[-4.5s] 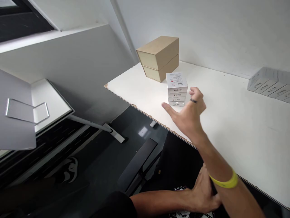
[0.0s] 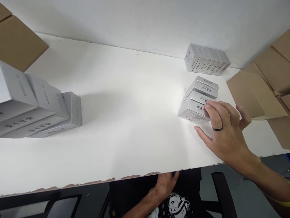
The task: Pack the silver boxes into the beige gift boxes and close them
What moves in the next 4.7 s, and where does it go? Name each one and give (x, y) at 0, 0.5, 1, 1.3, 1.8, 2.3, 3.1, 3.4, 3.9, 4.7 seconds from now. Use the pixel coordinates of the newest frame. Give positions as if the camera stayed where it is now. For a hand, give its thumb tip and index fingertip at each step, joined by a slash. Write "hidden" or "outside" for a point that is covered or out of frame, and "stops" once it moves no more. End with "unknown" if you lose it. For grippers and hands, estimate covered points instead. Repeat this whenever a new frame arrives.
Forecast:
small silver box: (194, 111) (193, 116) (193, 121) (192, 125) (228, 125) (235, 129) (243, 138) (240, 150) (229, 138) (208, 141)
small silver box: (198, 101) (198, 104) (198, 110) (196, 113) (224, 113) (228, 112) (228, 121) (210, 115) (204, 107) (196, 126)
small silver box: (202, 91) (202, 91) (202, 91) (202, 91) (202, 91) (202, 91) (202, 91) (204, 91) (208, 91) (195, 115)
small silver box: (207, 83) (207, 83) (207, 83) (207, 83) (207, 83) (207, 83) (207, 83) (207, 83) (211, 84) (196, 104)
right hand: (199, 122)/(205, 108) (199, 128)/(200, 115) (195, 128)/(199, 117) (198, 126)/(199, 115) (227, 132)/(242, 109) (236, 137)/(254, 118) (246, 147)/(249, 137) (231, 156)/(246, 159) (217, 154)/(231, 121) (190, 151)/(215, 125)

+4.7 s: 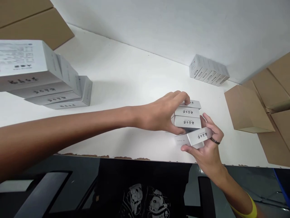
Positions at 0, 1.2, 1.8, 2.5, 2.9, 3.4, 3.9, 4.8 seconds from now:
small silver box: (196, 138) (188, 152) (187, 153) (188, 158) (187, 155) (188, 153) (188, 155) (188, 149)
small silver box: (187, 122) (181, 138) (181, 139) (181, 145) (182, 141) (181, 139) (181, 140) (183, 135)
small silver box: (187, 112) (177, 125) (176, 126) (176, 131) (175, 127) (176, 125) (176, 120) (176, 120)
small silver box: (190, 104) (178, 106) (176, 105) (168, 111) (167, 107) (177, 113) (177, 103) (177, 107)
left hand: (183, 131)/(186, 107) (161, 152)/(176, 102) (171, 114)/(171, 100) (169, 132)/(175, 101) (168, 112)/(165, 102) (178, 127)/(183, 113) (176, 108)/(175, 109) (168, 140)/(180, 108)
right hand: (179, 145)/(204, 125) (186, 150)/(191, 136) (186, 149)/(191, 140) (188, 149)/(191, 142) (187, 148)/(191, 141) (188, 147)/(191, 139) (189, 149)/(194, 142) (188, 145)/(196, 135)

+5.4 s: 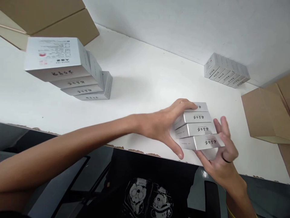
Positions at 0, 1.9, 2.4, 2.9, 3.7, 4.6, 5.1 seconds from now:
small silver box: (205, 142) (191, 148) (187, 144) (181, 137) (151, 215) (146, 142) (147, 100)
small silver box: (198, 129) (193, 135) (190, 131) (184, 121) (166, 187) (156, 128) (151, 90)
small silver box: (195, 117) (197, 123) (195, 123) (187, 115) (181, 183) (163, 120) (155, 83)
small silver box: (196, 107) (197, 112) (195, 112) (187, 105) (191, 153) (175, 107) (162, 74)
left hand: (184, 155)/(201, 111) (180, 163)/(190, 99) (177, 163)/(187, 97) (179, 163)/(173, 94) outside/(138, 140) (122, 186)/(112, 174) (153, 197)/(147, 187)

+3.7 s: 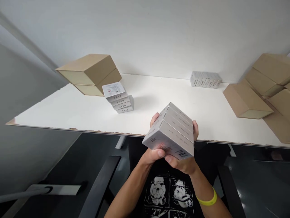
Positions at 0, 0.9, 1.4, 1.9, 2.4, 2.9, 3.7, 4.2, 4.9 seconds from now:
small silver box: (168, 144) (160, 123) (155, 106) (142, 99) (143, 101) (144, 101) (146, 100) (143, 99) (141, 102)
small silver box: (172, 131) (164, 114) (157, 99) (142, 93) (142, 95) (143, 96) (145, 95) (142, 94) (140, 97)
small silver box: (176, 122) (167, 106) (159, 94) (141, 87) (142, 90) (142, 91) (143, 90) (141, 90) (139, 93)
small silver box: (179, 113) (170, 100) (161, 89) (139, 81) (140, 82) (141, 83) (141, 83) (140, 84) (137, 86)
left hand: (159, 154)/(156, 116) (150, 152)/(144, 144) (171, 165)/(165, 156) (181, 175)/(174, 160) (180, 175)/(174, 161) (181, 175)/(175, 161) (182, 177)/(176, 161) (183, 178)/(177, 163) (184, 179)/(178, 163)
right hand: (161, 157)/(187, 121) (163, 131)/(172, 109) (158, 113)/(162, 90) (146, 98)/(133, 87) (152, 100)/(134, 92) (153, 98)/(137, 95) (141, 99)/(151, 82) (140, 99)/(144, 84) (135, 98)/(142, 87)

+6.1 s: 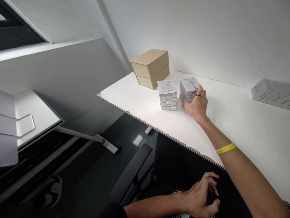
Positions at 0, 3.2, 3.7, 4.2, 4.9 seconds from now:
beige gift box: hidden outside outside (253, 151) (259, 145)
left hand: (219, 210)/(217, 189) (221, 195)/(211, 189) (220, 195)/(212, 193) (228, 155)/(216, 125) (223, 145)/(219, 138)

